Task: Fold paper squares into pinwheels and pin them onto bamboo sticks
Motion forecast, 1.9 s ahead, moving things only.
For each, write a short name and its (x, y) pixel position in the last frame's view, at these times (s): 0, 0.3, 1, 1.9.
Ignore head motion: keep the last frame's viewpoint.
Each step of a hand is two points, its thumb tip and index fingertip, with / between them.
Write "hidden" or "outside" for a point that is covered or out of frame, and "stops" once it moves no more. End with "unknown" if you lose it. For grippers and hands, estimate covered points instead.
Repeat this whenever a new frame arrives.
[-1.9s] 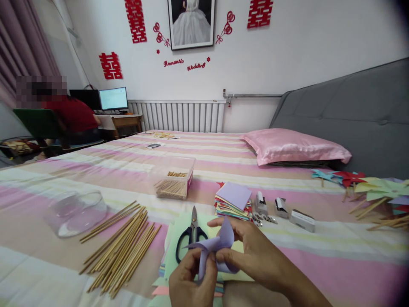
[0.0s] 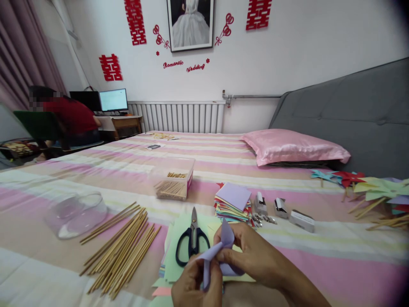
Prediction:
right hand: (219, 257)/(216, 255) (214, 260)/(215, 252) (214, 258)/(211, 256) (215, 248)/(212, 246)

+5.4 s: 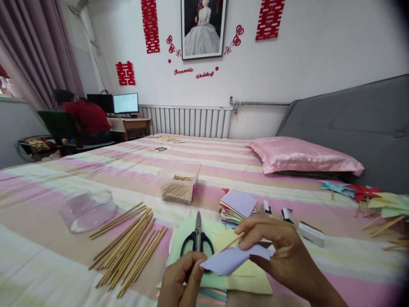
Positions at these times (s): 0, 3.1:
purple paper pinwheel: (235, 257) (236, 235)
right hand: (241, 251)/(243, 251) (241, 236)/(241, 211)

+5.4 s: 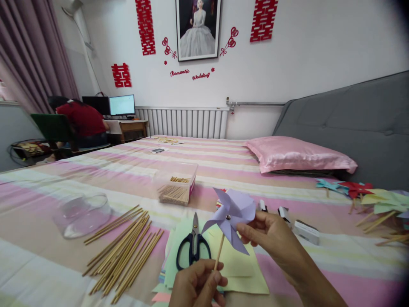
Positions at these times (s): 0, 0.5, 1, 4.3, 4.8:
right hand: (234, 225)/(235, 227) (254, 208)/(251, 201) (238, 224)/(241, 227) (229, 225)/(232, 224) (230, 223)/(226, 213)

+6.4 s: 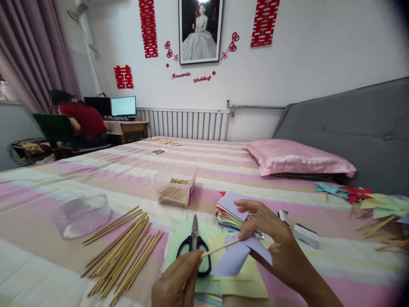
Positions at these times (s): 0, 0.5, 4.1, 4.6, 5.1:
purple paper pinwheel: (242, 253) (242, 256) (234, 201) (229, 205) (216, 202)
bamboo stick: (219, 249) (218, 250) (224, 237) (222, 241) (215, 240)
right hand: (244, 236)/(242, 243) (247, 241)/(246, 247) (217, 244)/(219, 253) (215, 252)/(215, 264) (211, 256)/(218, 277)

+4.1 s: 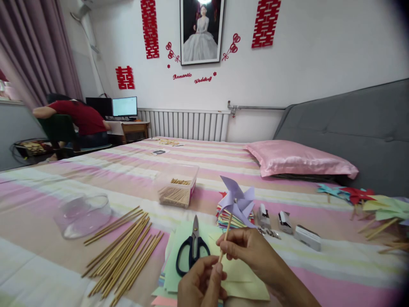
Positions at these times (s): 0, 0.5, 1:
purple paper pinwheel: (236, 201) (231, 206) (217, 203)
bamboo stick: (226, 238) (223, 241) (217, 241)
right hand: (218, 244)/(220, 253) (216, 252)/(216, 265) (212, 256)/(219, 277)

